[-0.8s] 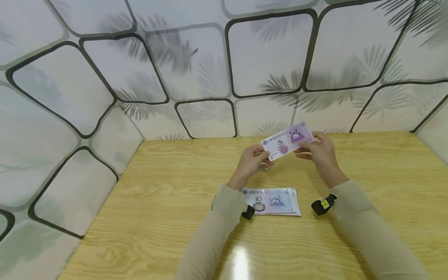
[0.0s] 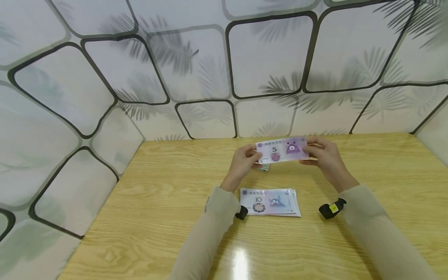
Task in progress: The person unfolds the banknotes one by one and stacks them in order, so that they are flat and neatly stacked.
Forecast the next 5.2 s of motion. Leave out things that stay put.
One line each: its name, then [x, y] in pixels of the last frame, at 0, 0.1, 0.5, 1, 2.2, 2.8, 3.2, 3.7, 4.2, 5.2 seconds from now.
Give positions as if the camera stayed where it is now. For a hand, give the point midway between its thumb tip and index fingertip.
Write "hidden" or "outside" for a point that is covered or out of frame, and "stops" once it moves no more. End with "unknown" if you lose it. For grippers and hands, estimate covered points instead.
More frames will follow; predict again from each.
purple 5 banknote: [282, 150] [281, 152] [281, 154] [278, 159] [276, 165] [276, 169] [274, 171] [274, 176] [273, 180] [273, 188]
left hand: [262, 152] [261, 152] [259, 152] [254, 155] [252, 161] [250, 165] [249, 168] [248, 173] [247, 179] [247, 185]
right hand: [302, 145] [302, 148] [302, 151] [298, 156] [299, 161] [298, 165] [296, 168] [296, 172] [296, 177] [294, 185]

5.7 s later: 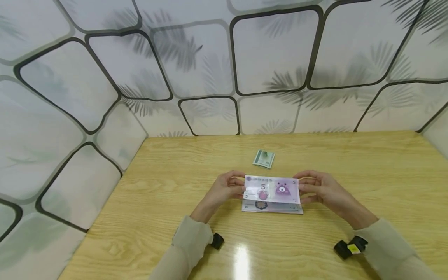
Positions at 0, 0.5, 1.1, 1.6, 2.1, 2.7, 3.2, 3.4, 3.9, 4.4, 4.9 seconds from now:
left hand: [246, 182] [247, 185] [247, 188] [245, 186] [240, 183] [236, 168] [242, 160] [243, 158] [246, 153] [249, 153] [255, 154]
right hand: [294, 183] [294, 184] [292, 185] [295, 187] [301, 182] [299, 162] [292, 153] [287, 151] [283, 150] [281, 148] [278, 148]

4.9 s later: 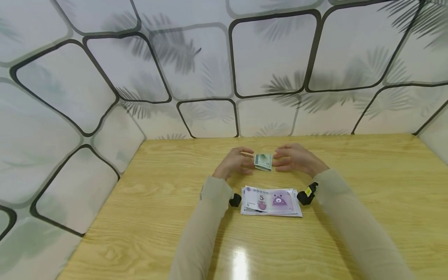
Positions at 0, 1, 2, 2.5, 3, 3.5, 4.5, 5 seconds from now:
green 2 banknote: [263, 162] [261, 163] [266, 155] [268, 156] [266, 158] [269, 163] [270, 174] [270, 179]
left hand: [253, 157] [254, 149] [246, 149] [245, 151] [243, 152] [244, 157] [244, 168] [245, 173]
right hand: [276, 150] [271, 152] [280, 150] [285, 151] [285, 153] [289, 156] [292, 168] [291, 173]

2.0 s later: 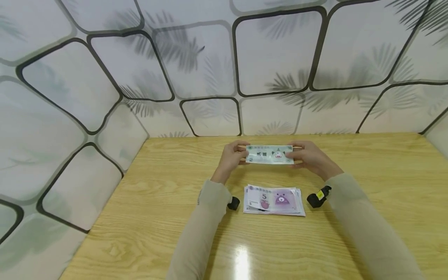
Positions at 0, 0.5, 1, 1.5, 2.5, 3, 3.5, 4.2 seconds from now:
green 2 banknote: [270, 154] [271, 155] [270, 157] [272, 162] [273, 173] [273, 178] [274, 184] [275, 192]
left hand: [249, 148] [248, 149] [246, 151] [247, 156] [247, 167] [248, 172] [248, 177] [247, 179]
right hand: [284, 149] [289, 150] [289, 152] [293, 155] [296, 168] [295, 172] [295, 179] [296, 187]

